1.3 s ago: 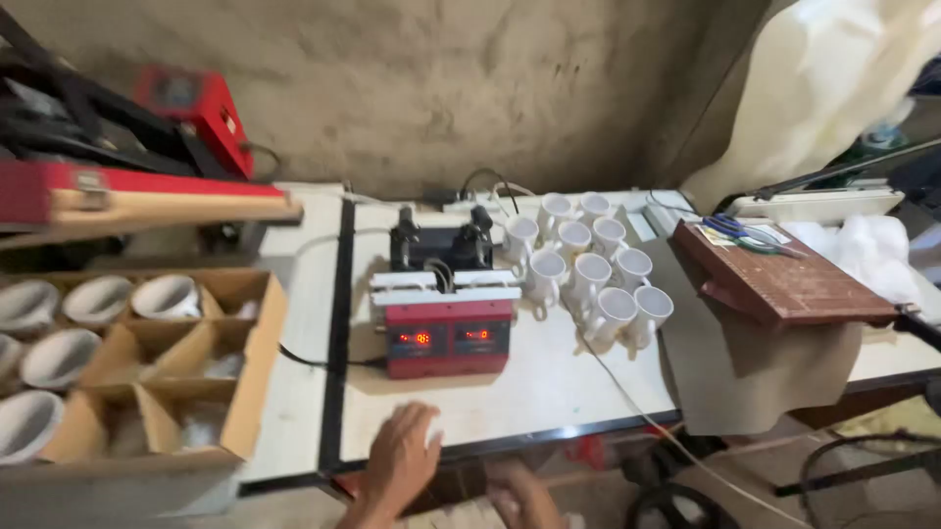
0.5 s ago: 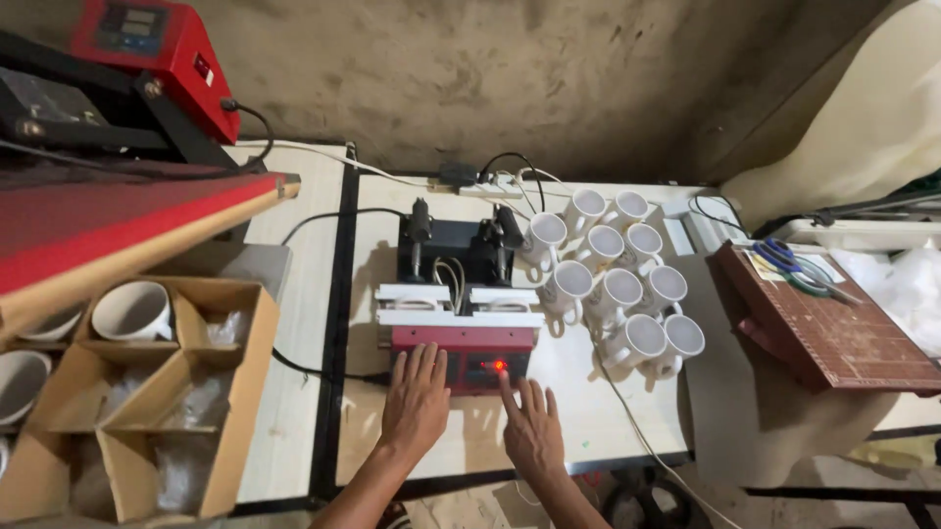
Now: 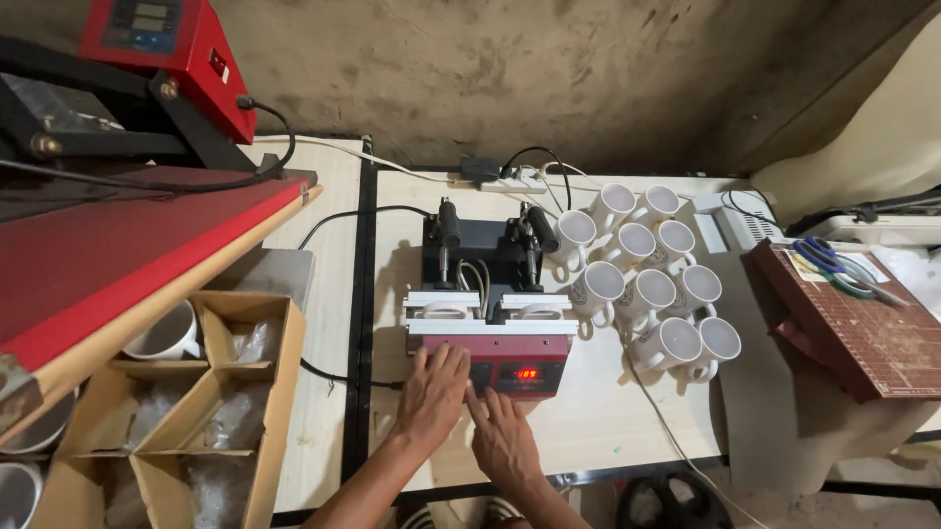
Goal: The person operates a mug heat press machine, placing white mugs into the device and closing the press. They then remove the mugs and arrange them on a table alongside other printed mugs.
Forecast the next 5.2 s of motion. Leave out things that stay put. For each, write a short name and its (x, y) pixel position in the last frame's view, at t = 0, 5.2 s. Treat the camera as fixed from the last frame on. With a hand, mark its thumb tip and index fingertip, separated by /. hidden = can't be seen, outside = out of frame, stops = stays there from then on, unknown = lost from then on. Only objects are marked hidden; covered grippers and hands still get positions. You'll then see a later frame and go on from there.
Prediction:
right hand: (482, 431)/(474, 383) (525, 197)/(522, 195)

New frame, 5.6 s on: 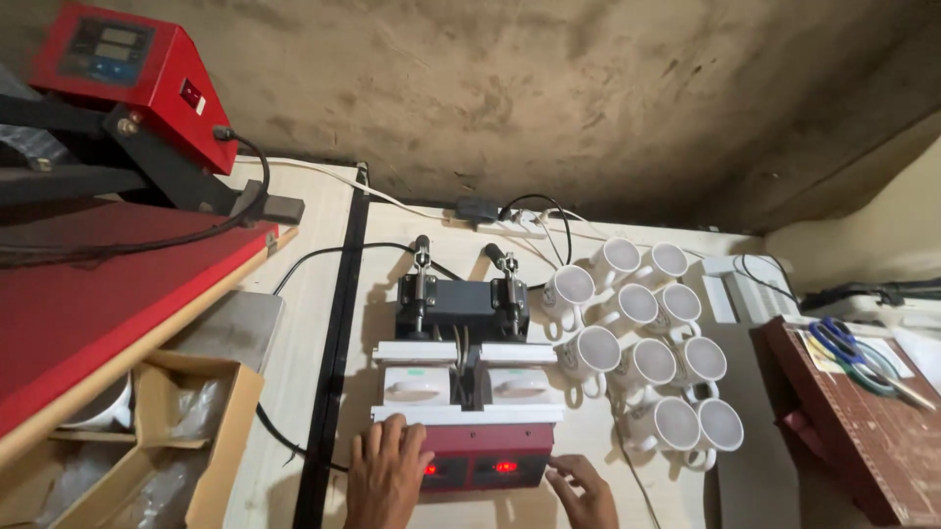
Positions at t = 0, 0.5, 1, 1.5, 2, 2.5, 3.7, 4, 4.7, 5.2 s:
white mug: (518, 386) (518, 386) (518, 386) (516, 393) (589, 381) outside (736, 510) stops
white mug: (416, 386) (416, 386) (416, 386) (416, 386) (416, 386) (416, 386) (416, 386) (415, 385) (369, 319) (636, 474)
left hand: (431, 457)/(419, 430) (417, 464)/(406, 430) (394, 506)/(386, 502) (393, 525)/(379, 521) (495, 472)/(482, 462) (454, 464)/(443, 458) (437, 486)/(425, 473) outside/(382, 523) outside outside
right hand: (552, 473)/(550, 458) (531, 472)/(533, 462) (553, 405)/(558, 393) (513, 389)/(515, 378) (605, 389)/(609, 386) outside (490, 414)/(487, 400) (418, 381)/(427, 366) (382, 334)/(398, 342) outside

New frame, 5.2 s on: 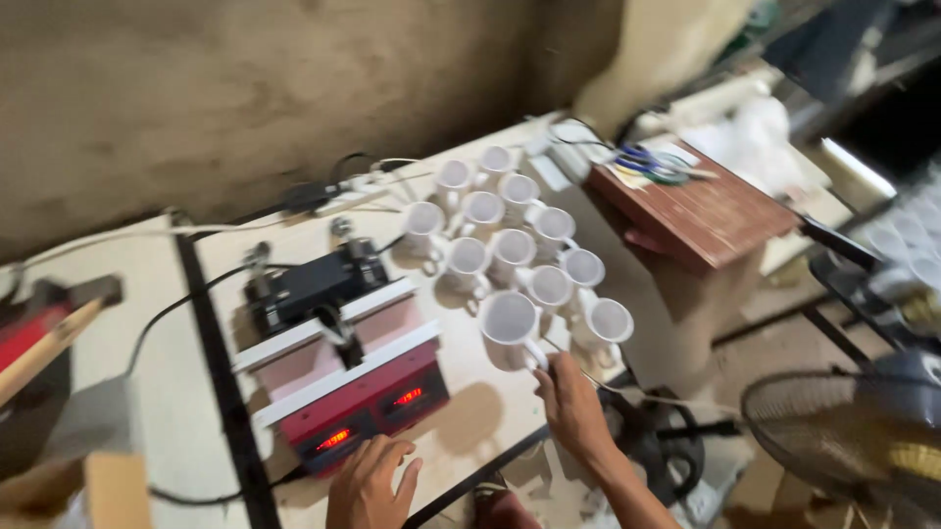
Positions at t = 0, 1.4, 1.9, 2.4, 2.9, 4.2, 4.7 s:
white mug: (510, 326) (609, 318) (599, 311) (580, 310) (580, 310) (580, 310) hidden
white mug: hidden hidden hidden hidden hidden outside (201, 456)
left hand: (417, 464)/(409, 447) (567, 358)/(558, 348) (545, 369)/(535, 361) (457, 421)/(445, 419) outside outside (246, 491)/(191, 481)
right hand: (536, 373)/(542, 366) (593, 377)/(599, 378) (584, 372)/(591, 368) (546, 390)/(550, 380) outside outside/(213, 487) (206, 414)/(222, 408)

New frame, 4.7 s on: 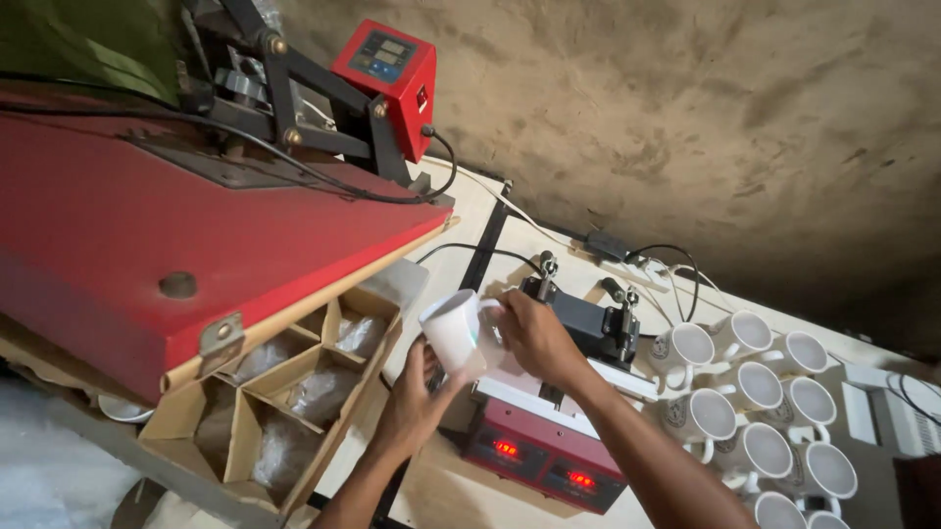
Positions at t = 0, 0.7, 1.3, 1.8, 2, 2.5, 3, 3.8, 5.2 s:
white mug: (457, 331) (451, 353) (505, 369) (505, 375) (505, 373) (500, 384) stops
white mug: (125, 407) (125, 407) (125, 407) (125, 407) (125, 407) hidden hidden hidden (71, 325)
black-handled mug press lever: (547, 263) (547, 263) (547, 263) (547, 263) (547, 263) (547, 263) (532, 269) (529, 247) hidden
left hand: (462, 381)/(432, 335) (504, 461)/(491, 447) (487, 438)/(490, 424) (488, 435)/(488, 427) (489, 433)/(491, 424) (498, 434)/(490, 420) (487, 422)/(477, 430) (496, 444)/(485, 432) (80, 378)/(64, 377)
right hand: (495, 314)/(499, 319) (445, 331)/(458, 338) (500, 363)/(509, 359) (500, 367)/(506, 366) (500, 367)/(506, 366) (540, 283)/(537, 286) (546, 240)/(536, 269) (495, 225)/(513, 240) (143, 352)/(154, 343)

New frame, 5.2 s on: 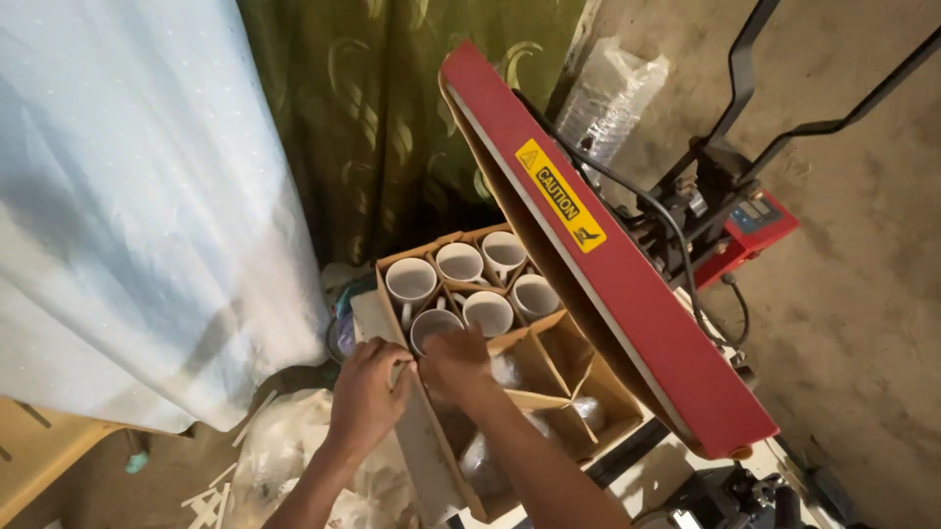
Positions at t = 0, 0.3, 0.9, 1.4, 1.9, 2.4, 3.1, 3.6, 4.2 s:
white mug: (435, 332) (447, 322) outside outside outside outside outside outside outside
left hand: (413, 372)/(407, 364) (409, 354)/(403, 315) unknown
right hand: (428, 366)/(438, 365) (437, 352)/(440, 340) outside outside outside outside outside outside outside

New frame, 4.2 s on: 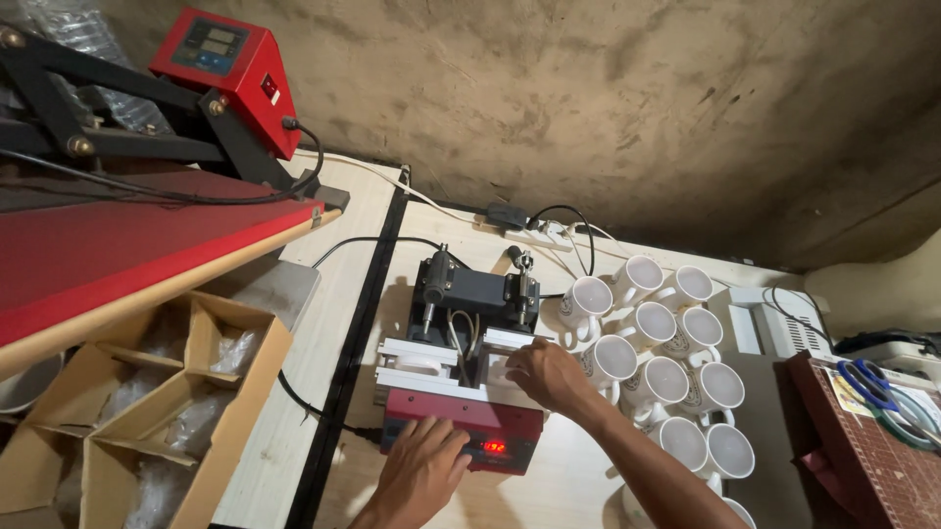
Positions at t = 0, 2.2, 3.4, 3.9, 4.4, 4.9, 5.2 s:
white mug: (504, 370) (520, 390) stops
black-handled mug press lever: (519, 257) (563, 202) (539, 301) stops
right hand: (511, 376)/(511, 364) (554, 160)/(551, 205) (526, 497)/(530, 466) outside/(516, 479) outside/(520, 486) outside outside

